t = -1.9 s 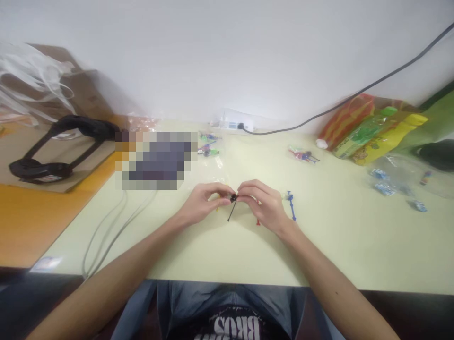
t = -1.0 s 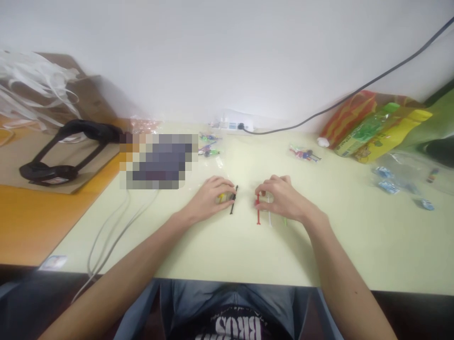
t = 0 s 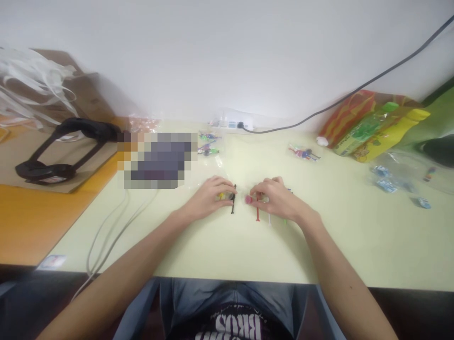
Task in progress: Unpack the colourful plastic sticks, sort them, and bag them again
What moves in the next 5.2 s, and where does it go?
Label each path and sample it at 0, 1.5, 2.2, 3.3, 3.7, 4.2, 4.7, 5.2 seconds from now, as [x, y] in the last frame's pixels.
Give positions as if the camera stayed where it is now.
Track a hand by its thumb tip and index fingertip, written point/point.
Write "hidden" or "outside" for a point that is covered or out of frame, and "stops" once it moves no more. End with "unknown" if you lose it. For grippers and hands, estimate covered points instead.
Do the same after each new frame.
red plastic stick: [258, 207] [258, 207] [258, 207] [253, 201] [251, 200] [251, 194] [250, 185] [251, 187]
red round plastic cap: [249, 199] [248, 196] [252, 177] [239, 180] [240, 182] [240, 181] [241, 182] [243, 185]
left hand: [235, 204]/[238, 196] [239, 207]/[243, 194] [250, 190]/[255, 178] [239, 187]/[240, 179] [241, 189]/[241, 181] [241, 189]/[241, 181] [242, 190]/[242, 183] [243, 192]/[244, 184]
right hand: [249, 202]/[253, 202] [248, 200]/[247, 201] [253, 182]/[251, 177] [256, 202]/[259, 209] [252, 201]/[252, 203] [252, 191]/[251, 196] [248, 188]/[254, 186] [247, 194]/[252, 187]

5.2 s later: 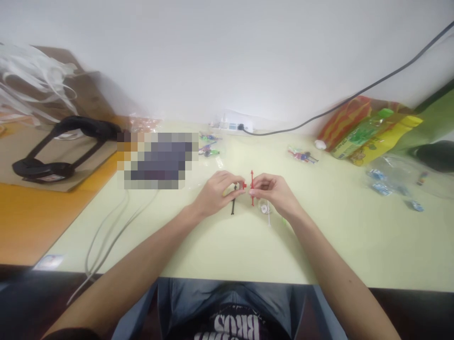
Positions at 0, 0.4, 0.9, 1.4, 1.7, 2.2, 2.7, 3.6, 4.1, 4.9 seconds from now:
red plastic stick: [253, 188] [252, 189] [251, 188] [250, 190] [250, 192] [248, 188] [244, 199] [243, 205] stops
red round plastic cap: [244, 186] [246, 188] [248, 190] [247, 190] [247, 192] [245, 187] [241, 198] hidden hidden hidden
white plastic stick: [269, 212] [269, 212] [269, 212] [269, 212] [269, 212] [269, 212] [269, 212] [269, 212] [268, 204] [259, 203]
white round plastic cap: [264, 209] [264, 209] [264, 209] [264, 209] [264, 209] [264, 209] [264, 207] [251, 202] [247, 200] [247, 199]
left hand: [244, 193]/[244, 185] [245, 194]/[247, 186] [247, 197]/[248, 187] [246, 195]/[247, 187] [247, 197]/[249, 190] [245, 192]/[246, 185] [240, 202]/[241, 198] [251, 209]/[251, 203] [246, 203]/[248, 202] [249, 206]/[249, 198]
right hand: [249, 195]/[253, 189] [250, 193]/[253, 190] [250, 191]/[251, 189] [249, 193]/[252, 191] [249, 195]/[253, 193] [263, 181]/[267, 183] [264, 213]/[263, 207] [263, 205]/[263, 204] [270, 209]/[269, 215] [259, 201]/[259, 204]

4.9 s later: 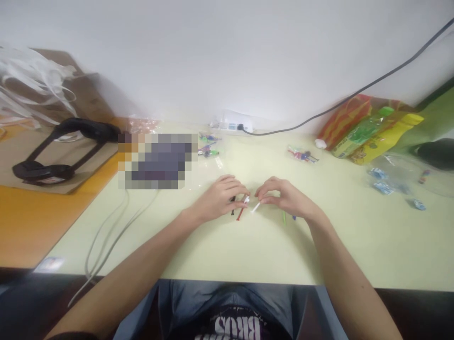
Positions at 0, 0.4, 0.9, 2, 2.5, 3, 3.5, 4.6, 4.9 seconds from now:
white plastic stick: [258, 203] [259, 192] [248, 201] [251, 204] [251, 206] [256, 199] [251, 204] hidden hidden
green round plastic cap: [278, 199] [278, 199] [278, 199] [278, 199] [278, 199] [278, 199] [279, 200] [255, 209] [253, 206]
left hand: [249, 206]/[249, 199] [246, 201]/[248, 190] [247, 198]/[248, 191] [252, 206]/[251, 199] [253, 206]/[252, 201] [255, 204]/[257, 199] [250, 205]/[254, 202] [259, 217]/[261, 208] [255, 213]/[263, 205]
right hand: [259, 202]/[259, 204] [260, 192]/[258, 195] [251, 200]/[249, 200] [253, 199]/[257, 199] [253, 198]/[255, 197] [276, 183]/[277, 185] [279, 201]/[278, 204] [273, 204]/[276, 207] [281, 207]/[281, 206]

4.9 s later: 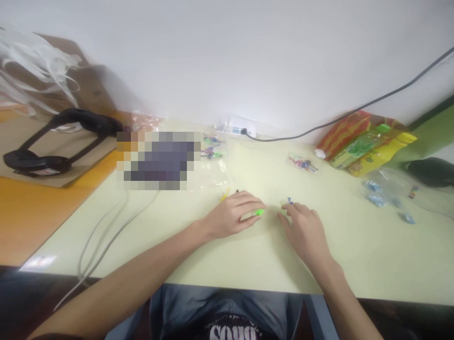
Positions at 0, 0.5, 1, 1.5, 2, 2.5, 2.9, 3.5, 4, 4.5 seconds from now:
green plastic stick: hidden hidden hidden [279, 197] [281, 190] [265, 187] [262, 190] [253, 192] [250, 194] [265, 209]
green round plastic cap: [260, 212] [258, 209] [258, 210] [256, 205] [250, 192] [253, 195] [251, 193] [248, 189] [247, 188] [263, 204]
left hand: [259, 218]/[268, 211] [258, 216]/[270, 205] [259, 217]/[268, 206] [256, 211]/[260, 204] [251, 199]/[251, 190] [254, 201]/[250, 196] [252, 197]/[249, 192] [248, 195]/[244, 187] [246, 194]/[244, 187] [264, 210]/[266, 204]
right hand: [282, 214]/[282, 213] [282, 213]/[280, 214] [284, 211]/[279, 212] [280, 198]/[278, 202] [272, 191]/[269, 195] [279, 176]/[261, 178] [267, 187]/[259, 184] [258, 195]/[251, 188] [252, 199]/[247, 194] [303, 180]/[299, 187]

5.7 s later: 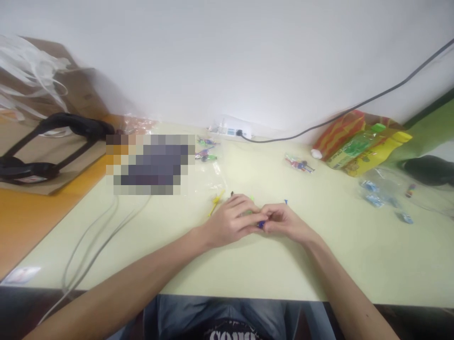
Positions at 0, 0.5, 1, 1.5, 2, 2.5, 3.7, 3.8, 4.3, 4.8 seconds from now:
blue plastic stick: [286, 202] [289, 215] [289, 207] [292, 197] [264, 194] [259, 200] [265, 202] [270, 202] [261, 206] [261, 206]
blue round plastic cap: [261, 225] [257, 216] [255, 211] [254, 209] [248, 201] [251, 203] [264, 201] [268, 202] [260, 206] [260, 206]
left hand: [261, 229]/[271, 221] [258, 224]/[260, 216] [255, 219]/[258, 210] [255, 219]/[260, 208] [247, 205]/[252, 197] [251, 208]/[252, 201] [252, 210]/[258, 192] [242, 198]/[247, 185] [214, 179]/[217, 174] [212, 190]/[216, 172]
right hand: [263, 228]/[262, 226] [285, 218]/[298, 218] [293, 214]/[291, 208] [296, 203]/[296, 204] [260, 198]/[263, 196] [257, 203]/[256, 201] [264, 200]/[264, 187] [266, 200]/[266, 188] [266, 191]/[267, 192] [210, 206]/[212, 202]

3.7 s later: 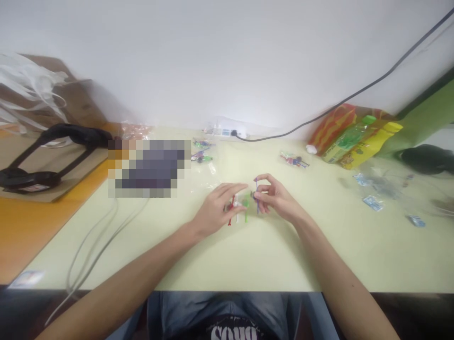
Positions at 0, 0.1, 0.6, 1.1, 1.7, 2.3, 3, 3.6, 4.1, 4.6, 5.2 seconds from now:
yellow plastic stick with round hub: [210, 200] [210, 200] [210, 200] [206, 205] [221, 186] [187, 210] [191, 215] [224, 191] [226, 195] [218, 194] [207, 206]
clear plastic bag: [204, 178] [204, 178] [204, 178] [202, 181] [200, 188] [192, 200] [193, 205] [196, 205] [200, 198] [195, 202] [193, 212]
left hand: [244, 207]/[248, 189] [234, 196]/[238, 183] [208, 180]/[212, 174] [207, 190]/[210, 173] [211, 196]/[209, 177] [189, 223]/[186, 198] [190, 236]/[192, 217] [193, 218]/[198, 204] [211, 189]/[213, 187] [204, 191]/[205, 196] [209, 195]/[211, 200]
right hand: [254, 196]/[255, 184] [257, 196]/[258, 186] [257, 188]/[259, 189] [205, 205]/[206, 202] [224, 189]/[216, 182] [205, 225]/[183, 212] [208, 229]/[190, 222] [235, 189]/[225, 190] [235, 197]/[227, 198] [231, 192]/[227, 195] [220, 200]/[215, 201]

